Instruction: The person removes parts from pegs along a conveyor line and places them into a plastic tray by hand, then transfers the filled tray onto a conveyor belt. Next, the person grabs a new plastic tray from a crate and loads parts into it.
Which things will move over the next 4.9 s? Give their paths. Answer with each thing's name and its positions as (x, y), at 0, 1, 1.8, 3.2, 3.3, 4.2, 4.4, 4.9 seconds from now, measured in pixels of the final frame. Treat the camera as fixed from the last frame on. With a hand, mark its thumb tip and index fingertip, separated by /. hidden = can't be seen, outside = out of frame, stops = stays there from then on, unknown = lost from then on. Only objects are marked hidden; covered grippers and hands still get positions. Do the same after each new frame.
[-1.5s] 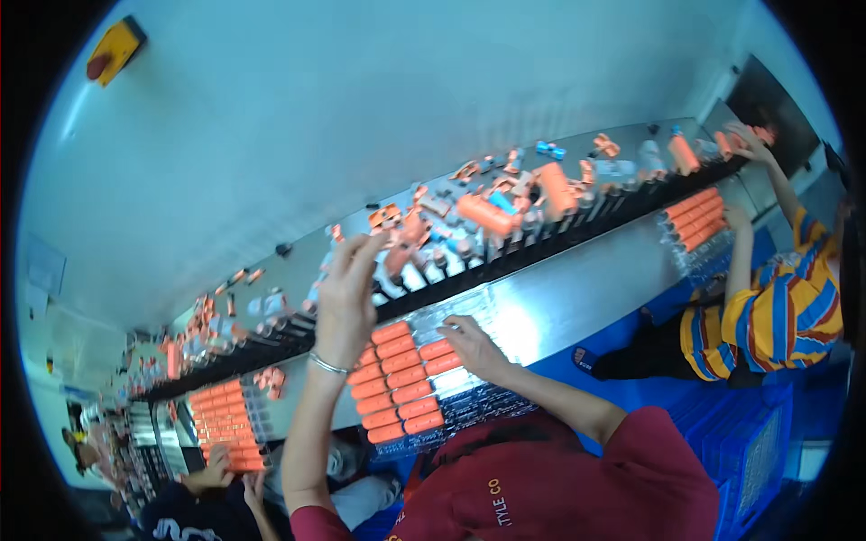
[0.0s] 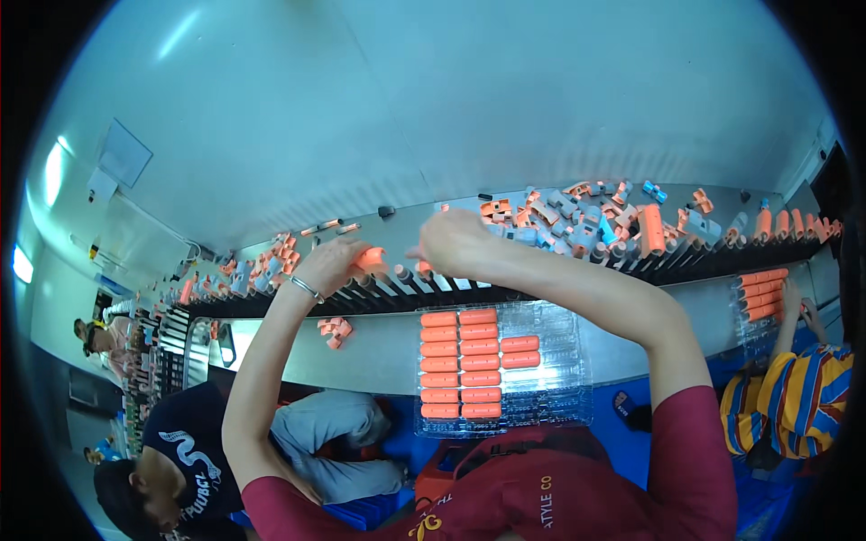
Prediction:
orange plastic shell: (368, 258) (450, 432) hidden (446, 421) stops
orange plastic shell: (425, 265) (522, 375) stops
orange plastic shell: hidden hidden (589, 240) (376, 261) (364, 265) (487, 425) stops
orange plastic shell: hidden hidden (663, 220) (431, 252) (414, 259) (522, 389) stops
orange plastic shell: hidden hidden hidden hidden hidden (591, 231) (591, 231) (458, 242)
left hand: (360, 276)/(366, 250) (443, 450)/(454, 426) (463, 400)/(472, 383) (361, 263)/(374, 245) (345, 271)/(358, 250) (476, 441)/(489, 421) (476, 431)/(487, 412) (470, 253)/(463, 239)
right hand: (426, 257)/(434, 249) (530, 390)/(520, 369) (600, 245)/(583, 220) (453, 253)/(442, 242) (435, 259)/(428, 249) (536, 397)/(533, 379) (535, 394)/(531, 380) (543, 377)/(540, 370)

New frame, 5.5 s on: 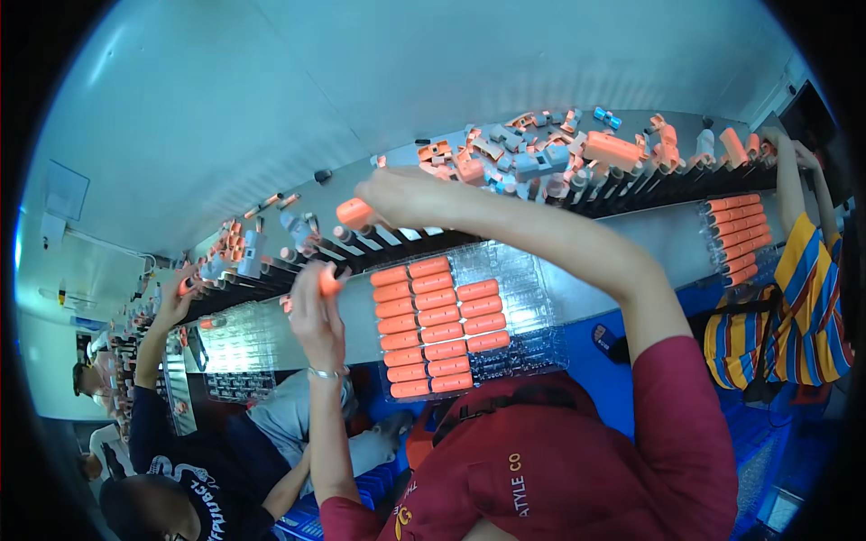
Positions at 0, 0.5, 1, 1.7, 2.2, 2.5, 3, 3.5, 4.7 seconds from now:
orange plastic shell: (329, 281) (492, 363) (491, 356) stops
orange plastic shell: (356, 212) (265, 267) (470, 272) stops
orange plastic shell: (612, 150) (612, 150) (612, 150) (323, 214) (458, 269) (473, 256) stops
orange plastic shell: hidden hidden hidden (616, 145) (616, 145) (616, 145) (399, 175) (321, 209) (511, 250)
orange plastic shell: hidden hidden hidden hidden (716, 125) (716, 125) (716, 125) (716, 125) (536, 262)
left hand: (331, 289)/(322, 267) (492, 376)/(499, 348) (476, 355)/(493, 332) (314, 235)/(313, 209) (450, 280)/(454, 255) (464, 277)/(469, 254) (351, 208)/(414, 168) (312, 221)/(312, 197) (501, 255)/(504, 234)
right hand: (380, 225)/(374, 209) (289, 261)/(272, 250) (491, 285)/(474, 265) (489, 273)/(480, 265) (495, 259)/(487, 251) (499, 260)/(492, 251) (496, 261)/(489, 254) (582, 200)/(569, 178) (534, 284)/(534, 261)

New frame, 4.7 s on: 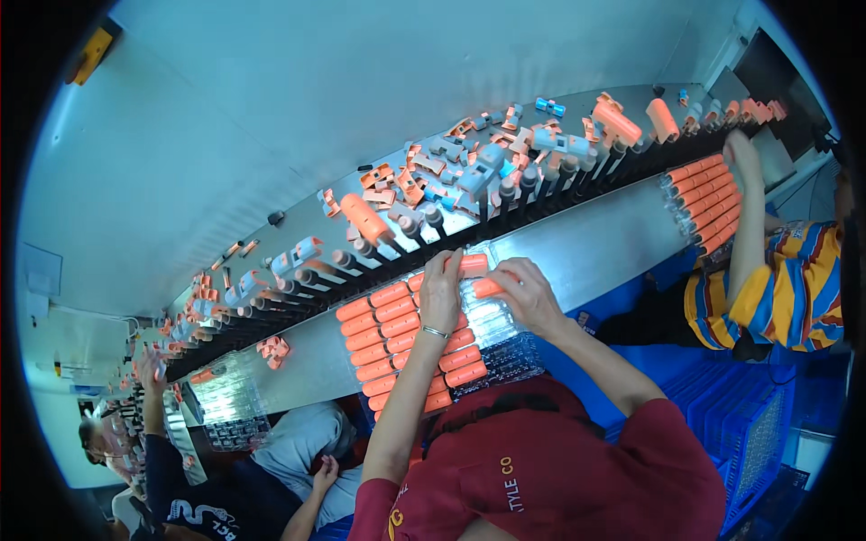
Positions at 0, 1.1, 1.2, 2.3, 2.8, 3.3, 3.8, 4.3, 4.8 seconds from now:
orange plastic shell: (489, 287) (472, 276) stops
orange plastic shell: (617, 122) (617, 122) (617, 122) (340, 332) (482, 314) (486, 290) stops
orange plastic shell: hidden hidden hidden (561, 140) (561, 140) (473, 174) (381, 257) (490, 305) (488, 308)
orange plastic shell: hidden hidden hidden hidden hidden (549, 143) (549, 143) (549, 143) (297, 250)
left hand: (461, 273)/(460, 252) (433, 278)/(436, 259) (423, 269)/(427, 250) (342, 341)/(325, 323) (472, 323)/(467, 301) (477, 305)/(490, 277) (475, 303)/(479, 283) (436, 285)/(444, 271) (309, 246)/(292, 225)
right hand: (497, 298)/(492, 277) (492, 287)/(475, 270) (494, 287)/(477, 269) (319, 259)/(313, 256) (335, 321)/(319, 316) (492, 174)/(491, 161) (409, 254)/(385, 234) (512, 315)/(490, 295) (516, 295)/(499, 271)

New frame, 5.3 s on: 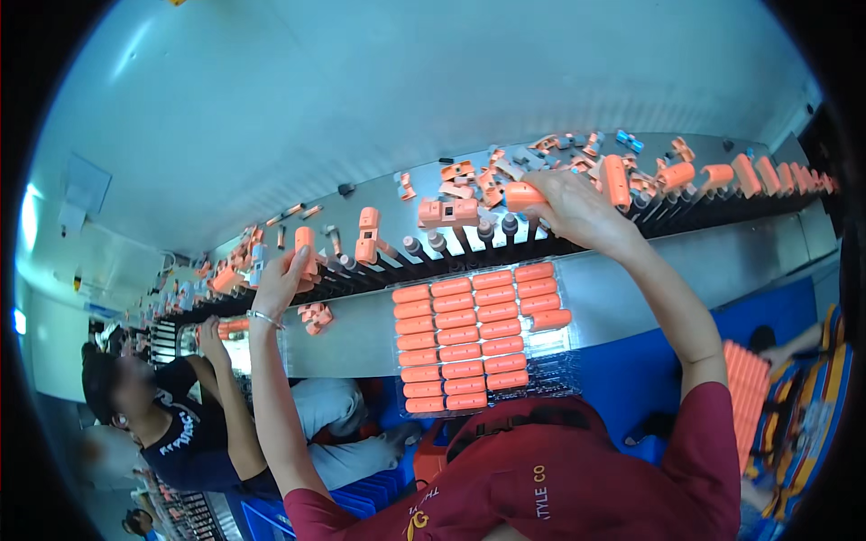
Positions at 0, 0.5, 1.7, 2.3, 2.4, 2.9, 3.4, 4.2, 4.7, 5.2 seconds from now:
orange plastic shell: (304, 257) (256, 273) (384, 373) (516, 395) (515, 394) (513, 394) (506, 395) stops
orange plastic shell: (525, 196) (429, 226) (539, 339) stops
orange plastic shell: hidden hidden (604, 186) (604, 186) (604, 186) (604, 186) (491, 210) (544, 358) stops
orange plastic shell: hidden hidden hidden hidden hidden (707, 175) (707, 175) (707, 175) (413, 224) (332, 248)
left hand: (305, 247)/(314, 260) (246, 287)/(257, 247) (384, 386)/(373, 368) (508, 406)/(520, 388) (507, 405)/(519, 389) (503, 394)/(511, 386) (505, 389)/(512, 382) (469, 357)/(460, 334) stops
right hand: (526, 207)/(532, 185) (450, 228)/(438, 218) (552, 347)/(549, 323) (563, 333)/(563, 313) (559, 333)/(559, 315) (623, 245)/(618, 220) (497, 216)/(489, 201) (567, 319)/(556, 298) (422, 235)/(414, 220) (348, 254)/(350, 251)

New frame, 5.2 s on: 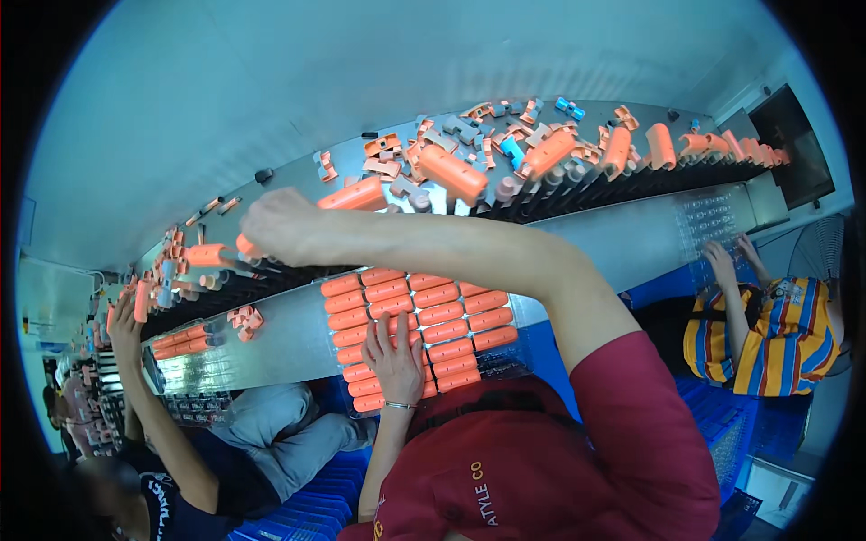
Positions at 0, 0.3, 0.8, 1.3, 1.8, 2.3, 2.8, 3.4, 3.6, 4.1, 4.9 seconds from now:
clear plastic tray: (422, 334) (422, 334) (422, 334) (422, 334) (422, 334) (422, 334) (422, 334) (421, 330) (433, 327) (433, 361) outside
orange plastic shell: (250, 245) (178, 310) (493, 360) (497, 355) (497, 355) (497, 355) (497, 355) hidden hidden hidden hidden
orange plastic shell: hidden hidden (627, 141) (627, 141) (445, 179) (499, 374) (503, 371) hidden hidden hidden hidden
left hand: (420, 342)/(403, 315) (418, 346)/(403, 323) (419, 345)/(402, 317) (417, 343)/(401, 316) (417, 341)/(401, 316) (417, 343)/(401, 316) (410, 346)/(395, 319) (343, 381)/(343, 371) (359, 373)/(355, 365) (400, 438)/(394, 430) outside
right hand: (271, 249)/(272, 244) (210, 304)/(199, 285) (500, 371)/(489, 352) (561, 191)/(557, 155) (454, 189)/(438, 169) (503, 385)/(493, 365) (523, 357)/(513, 339) (518, 346)/(518, 311) (531, 337)/(538, 308) (509, 298)/(499, 274) (497, 504)/(477, 489)

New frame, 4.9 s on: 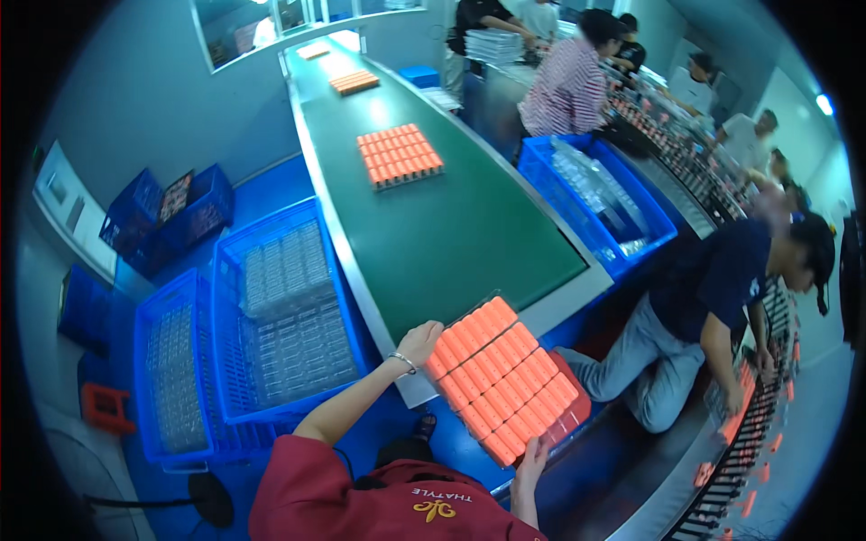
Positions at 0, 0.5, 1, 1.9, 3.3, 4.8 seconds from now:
clear plastic tray: (501, 379) (426, 250) (426, 250) (426, 250) (426, 250) hidden
clear plastic tray: hidden (303, 347) (306, 357) (324, 352) outside outside
left hand: (439, 329)/(440, 329) (344, 339)/(341, 332) (374, 370)/(368, 369) (360, 371)/(363, 369) (531, 507)/(547, 515) outside
right hand: (532, 440)/(539, 434) (470, 342)/(468, 334) (458, 403)/(453, 402) (472, 428)/(469, 424) outside outside

